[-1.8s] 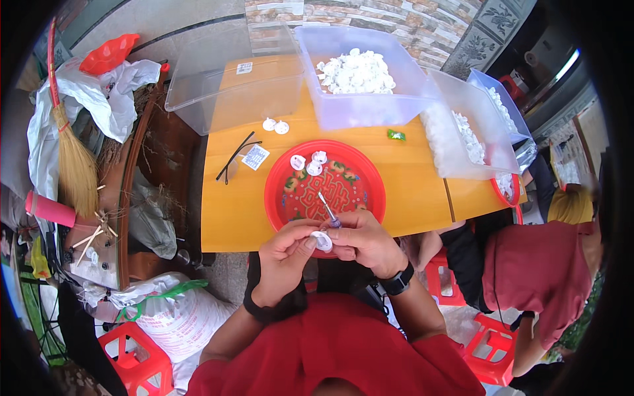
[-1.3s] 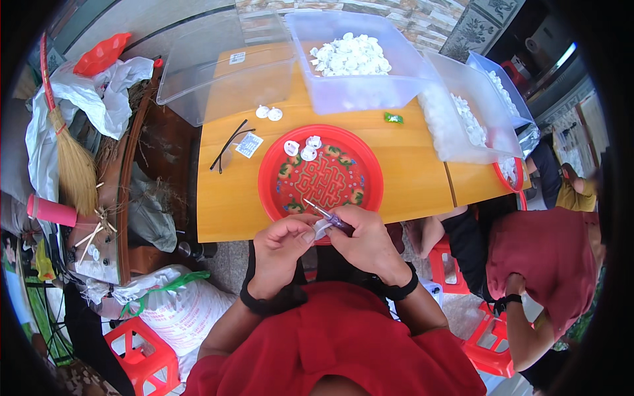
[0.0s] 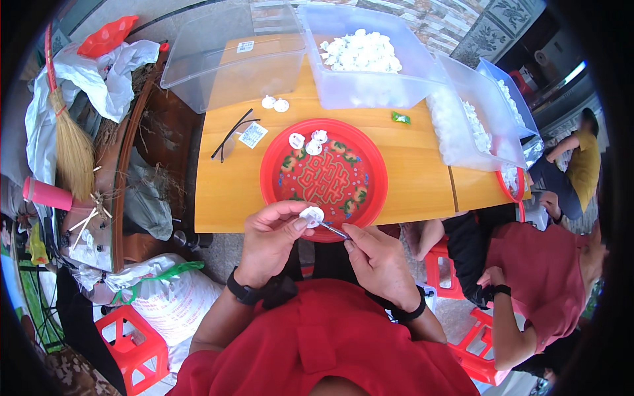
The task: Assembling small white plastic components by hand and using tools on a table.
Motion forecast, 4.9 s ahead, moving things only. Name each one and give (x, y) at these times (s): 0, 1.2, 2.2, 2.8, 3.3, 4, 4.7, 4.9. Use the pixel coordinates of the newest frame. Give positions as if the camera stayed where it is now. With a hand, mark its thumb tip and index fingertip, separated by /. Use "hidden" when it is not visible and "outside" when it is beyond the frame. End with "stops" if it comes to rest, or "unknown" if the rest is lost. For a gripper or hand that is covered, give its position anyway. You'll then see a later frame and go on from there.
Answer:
small purple-handled screwdriver: (340, 233) (335, 232) (334, 232) (336, 232) (337, 230) (332, 231) (327, 228) (325, 227)
left hand: (302, 222)/(306, 203) (303, 222)/(306, 203) (305, 226)/(307, 209) (306, 223)/(310, 207) stops
right hand: (351, 246)/(348, 228) (344, 245)/(340, 231) (341, 240)/(322, 214) (344, 248)/(337, 227) (347, 245)/(343, 226) (349, 246)/(344, 231) (348, 253)/(340, 223) (343, 252)/(339, 221)

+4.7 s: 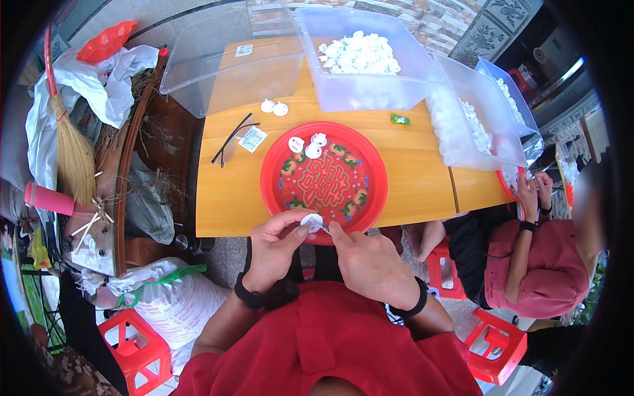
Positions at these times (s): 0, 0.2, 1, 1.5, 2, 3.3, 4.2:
small purple-handled screwdriver: (327, 231) (324, 230) (327, 229) (321, 227) (322, 225) (325, 228) (323, 217)
small round white plastic part: (312, 223) (311, 223) (311, 211) (312, 215) (315, 216) (311, 220) (304, 209)
left hand: (307, 228)/(312, 213) (308, 229)/(312, 214) (308, 222)/(307, 204) (311, 225)/(310, 210) (311, 221)/(312, 210) (307, 230)/(311, 214) (302, 221)/(303, 203)
right hand: (348, 256)/(340, 226) (342, 255)/(338, 224) (335, 247)/(326, 224) (338, 255)/(334, 225) (348, 250)/(339, 225) (352, 246)/(342, 228) (349, 242)/(339, 216)

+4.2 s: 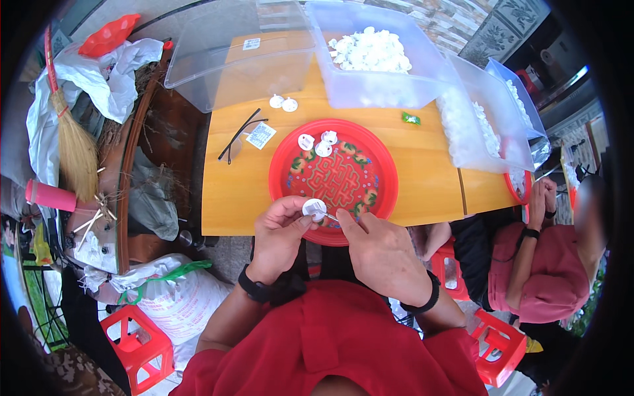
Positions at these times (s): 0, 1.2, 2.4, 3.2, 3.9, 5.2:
small purple-handled screwdriver: (333, 218) (341, 206) (495, 178) (516, 215) (531, 248) (564, 205)
clear plastic bin of white parts: (482, 119) (482, 119) (482, 119) (486, 126) (501, 183) (471, 135)
left hand: (311, 221)/(312, 203) (315, 226)/(313, 204) (284, 213)/(285, 199) (269, 210)/(268, 198) (275, 209)/(272, 195) (285, 210)/(284, 203)
right hand: (359, 244)/(350, 217) (335, 221)/(335, 218) (483, 171)/(481, 181) (504, 161)/(506, 165) (520, 235)/(522, 240) (542, 199)/(548, 203)

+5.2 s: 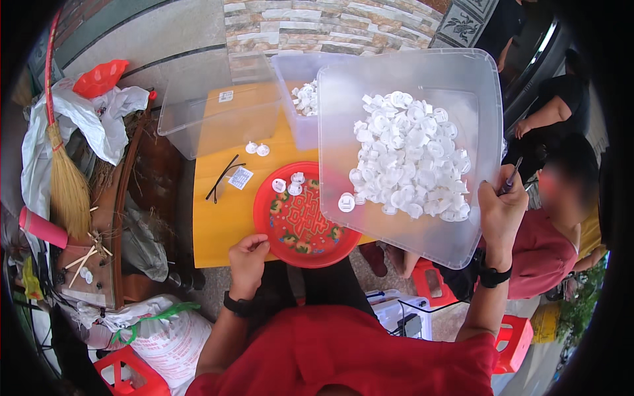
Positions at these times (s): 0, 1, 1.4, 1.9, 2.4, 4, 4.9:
small purple-handled screwdriver: (509, 181) (504, 186) (508, 190) (500, 198) (497, 196) (496, 213) (514, 204)
clear plastic bin of white parts: (411, 150) (409, 148) (413, 147) (415, 144) (409, 144) (409, 150) (436, 169)
right hand: (487, 185)/(493, 185) (486, 186)/(492, 195) (490, 189)/(495, 198) (487, 192)/(496, 204) (486, 188)/(492, 196) (485, 202)/(491, 210) (495, 202)/(500, 208)

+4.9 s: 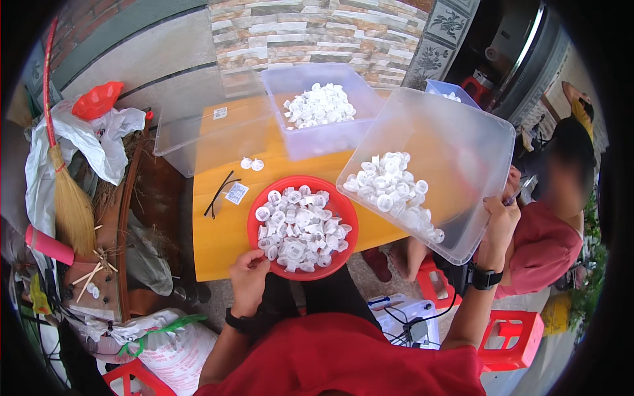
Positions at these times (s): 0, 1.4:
small purple-handled screwdriver: (511, 199) (232, 131)
clear plastic bin of white parts: (428, 170) (138, 198)
left hand: (269, 260)/(264, 251) (144, 283)/(146, 264)
right hand: (491, 199)/(496, 204) (226, 143)/(234, 138)

